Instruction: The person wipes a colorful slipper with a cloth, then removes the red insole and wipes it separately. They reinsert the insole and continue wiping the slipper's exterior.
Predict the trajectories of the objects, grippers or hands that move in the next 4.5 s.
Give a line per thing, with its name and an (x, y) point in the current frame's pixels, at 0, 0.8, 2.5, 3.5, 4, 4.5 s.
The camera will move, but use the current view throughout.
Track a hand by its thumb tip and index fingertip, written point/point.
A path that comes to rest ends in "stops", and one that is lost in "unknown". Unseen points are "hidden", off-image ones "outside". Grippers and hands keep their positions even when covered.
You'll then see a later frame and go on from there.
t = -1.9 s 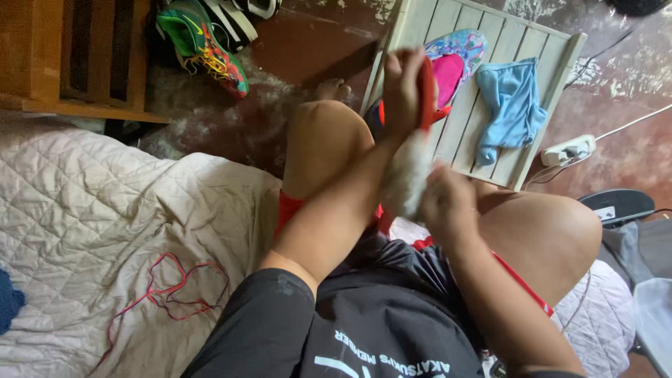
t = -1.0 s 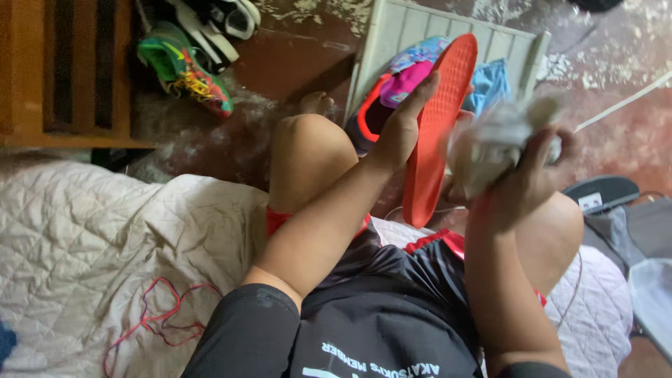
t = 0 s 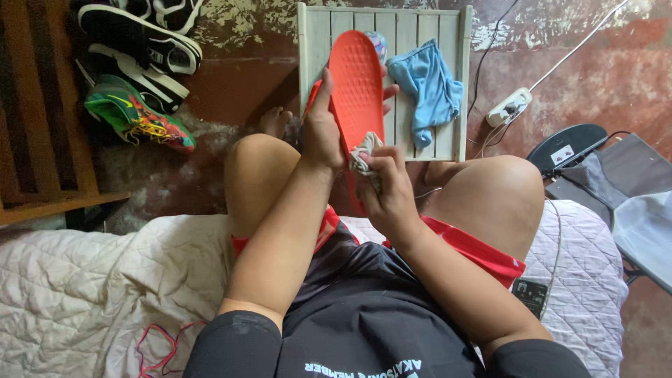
red insole: (358, 116) (374, 156) (383, 103) (369, 153) (357, 118) (347, 124)
crumpled white cloth: (365, 155) (379, 113) (398, 122) (377, 97) (330, 146) (396, 99)
left hand: (326, 78)/(370, 66) (347, 94)/(377, 84) (355, 128)/(344, 122) (381, 109)/(369, 102) (359, 125)/(367, 137) (345, 130)/(366, 146)
right hand: (359, 166)/(366, 153) (380, 126)/(387, 120) (361, 160)/(368, 157) (382, 138)/(381, 129) (342, 179)/(339, 170) (372, 158)/(397, 134)

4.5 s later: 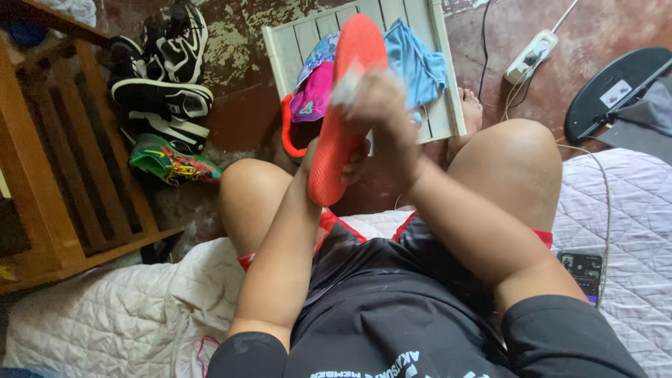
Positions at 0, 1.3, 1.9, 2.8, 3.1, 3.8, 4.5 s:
red insole: (338, 121) (346, 113) (352, 108) (358, 180) (343, 203) (365, 189) (323, 147)
crumpled white cloth: (352, 89) (314, 178) (347, 138) (364, 93) (327, 157) (389, 64) (324, 177)
left hand: (338, 126)/(362, 137) (330, 127)/(358, 124) (332, 114)/(360, 113) (340, 119)/(370, 105) (336, 111)/(363, 97) (364, 141)/(383, 114) (308, 108)/(327, 103)
right hand: (349, 151)/(358, 124) (323, 183)/(332, 172) (327, 169)/(346, 174) (365, 91)/(379, 97) (334, 153)/(348, 157) (384, 59)/(402, 70) (325, 193)/(331, 171)

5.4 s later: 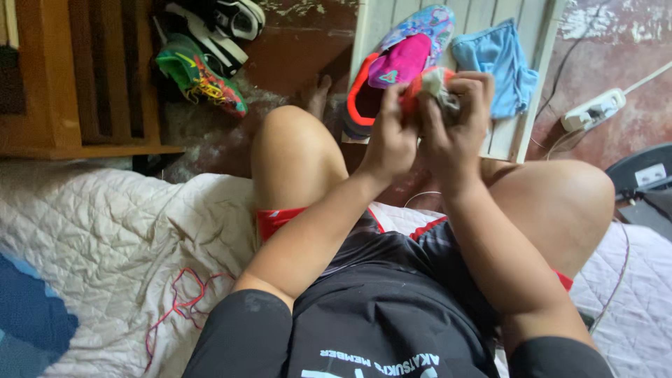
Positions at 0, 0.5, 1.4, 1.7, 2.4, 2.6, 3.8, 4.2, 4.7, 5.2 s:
red insole: (411, 97) (459, 154) (425, 117) (416, 131) (376, 137) (340, 140) (281, 189) (281, 112) (297, 176) (295, 177)
crumpled white cloth: (438, 92) (397, 110) (452, 86) (450, 95) (392, 99) (344, 99) (262, 159) (256, 179) (267, 150) (268, 150)
left hand: (421, 100)/(417, 74) (413, 148)/(419, 137) (412, 137)/(436, 110) (423, 142)/(430, 118) (379, 142)/(383, 131) (353, 139)/(358, 124) (300, 214)/(296, 191) (316, 203)/(303, 185) (310, 211)/(299, 186) (307, 209)/(295, 188)
right hand: (437, 94)/(455, 90) (393, 126)/(411, 116) (463, 69)/(463, 80) (457, 74)/(469, 80) (392, 83)/(401, 87) (345, 81)/(356, 77) (256, 154)/(253, 142) (281, 225)/(272, 221) (267, 148)/(262, 141) (259, 145)/(256, 133)

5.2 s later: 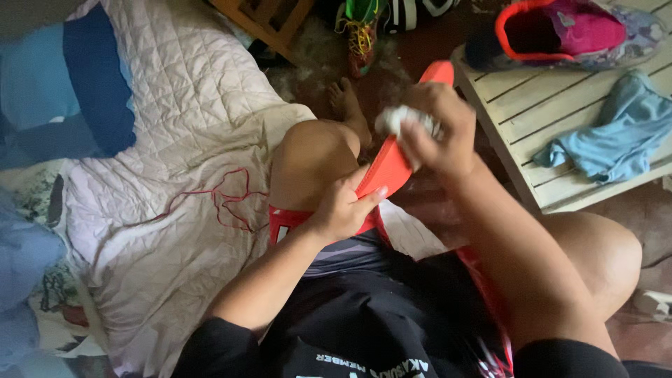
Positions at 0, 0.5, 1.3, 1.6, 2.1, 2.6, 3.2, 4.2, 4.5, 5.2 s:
red insole: (393, 158) (391, 151) (411, 109) (404, 171) (397, 207) (399, 193) (407, 116) (383, 182) (390, 184) (377, 171)
crumpled white cloth: (404, 123) (399, 108) (388, 133) (415, 126) (386, 164) (394, 143) (364, 162) (394, 120) (415, 106) (410, 148)
left hand: (382, 190)/(384, 166) (380, 191)/(386, 176) (375, 183)/(377, 180) (384, 201)/(392, 184) (410, 190)/(405, 175) (404, 195)/(406, 177) (384, 182)/(392, 164) (395, 185)/(388, 153) (403, 191)/(395, 168) (390, 178)/(381, 172)
right hand: (401, 114)/(407, 103) (408, 114)/(415, 110) (364, 175)/(370, 172) (415, 110)/(427, 113) (380, 159)/(396, 157) (403, 139)/(406, 137) (369, 174)/(376, 166) (388, 153)/(393, 141) (409, 145)/(419, 142) (406, 139)/(410, 130)

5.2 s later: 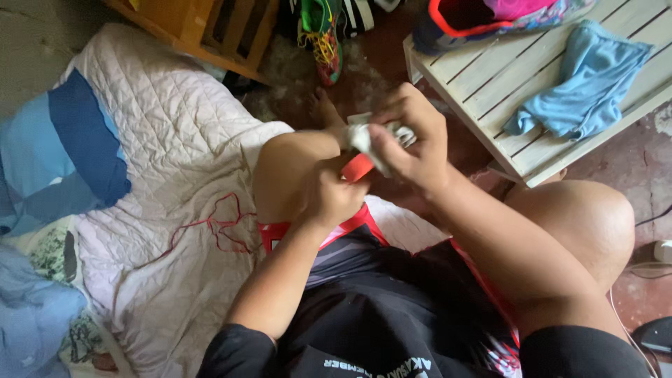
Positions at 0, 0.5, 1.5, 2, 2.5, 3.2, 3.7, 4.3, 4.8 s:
red insole: (358, 167) (351, 156) (371, 121) (364, 129) (376, 128) (369, 163) (373, 164) (363, 174) (394, 107)
crumpled white cloth: (376, 139) (380, 131) (318, 175) (328, 167) (341, 171) (387, 127) (397, 123) (379, 114) (363, 140)
left hand: (372, 171)/(363, 166) (350, 174)/(354, 156) (352, 196)/(352, 164) (351, 203)/(365, 186) (353, 200)/(357, 172) (342, 215)/(360, 166) (339, 218)/(362, 168) (339, 210)/(361, 169) (359, 200)/(361, 166)
right hand: (370, 131)/(373, 121) (372, 130)/(376, 108) (333, 194)/(330, 180) (338, 192)/(345, 196) (338, 207)/(343, 193) (379, 131)/(390, 127) (390, 128)/(396, 123) (368, 145)/(376, 145) (351, 173)/(357, 167)

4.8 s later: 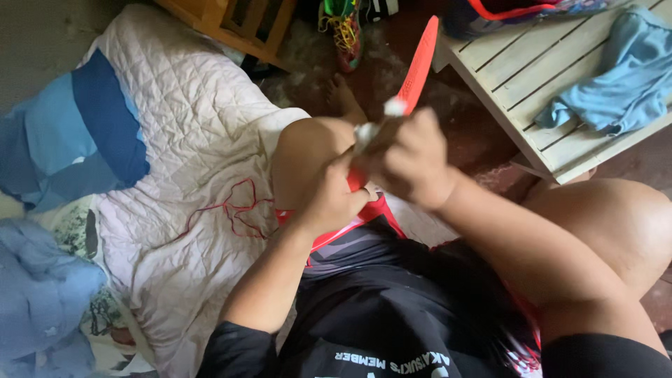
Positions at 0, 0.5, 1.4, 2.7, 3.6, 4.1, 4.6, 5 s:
red insole: (411, 92) (385, 94) (385, 109) (368, 113) (394, 149) (396, 149) (410, 147) (410, 159)
crumpled white cloth: (378, 126) (426, 69) (410, 59) (347, 167) (408, 99) (420, 96) (457, 73) (426, 93)
left hand: (370, 190)/(374, 154) (370, 178)/(368, 124) (356, 86)/(397, 83) (338, 84)/(380, 84) (394, 90)/(425, 99) (399, 90)/(430, 100) (407, 116)/(421, 91) (411, 147)/(422, 107)
right hand: (364, 161)/(370, 155) (396, 95)/(432, 56) (396, 112)/(416, 58) (359, 188)/(360, 173) (399, 140)/(402, 131) (408, 97)/(428, 69) (449, 63)/(455, 60) (431, 99)/(434, 75)

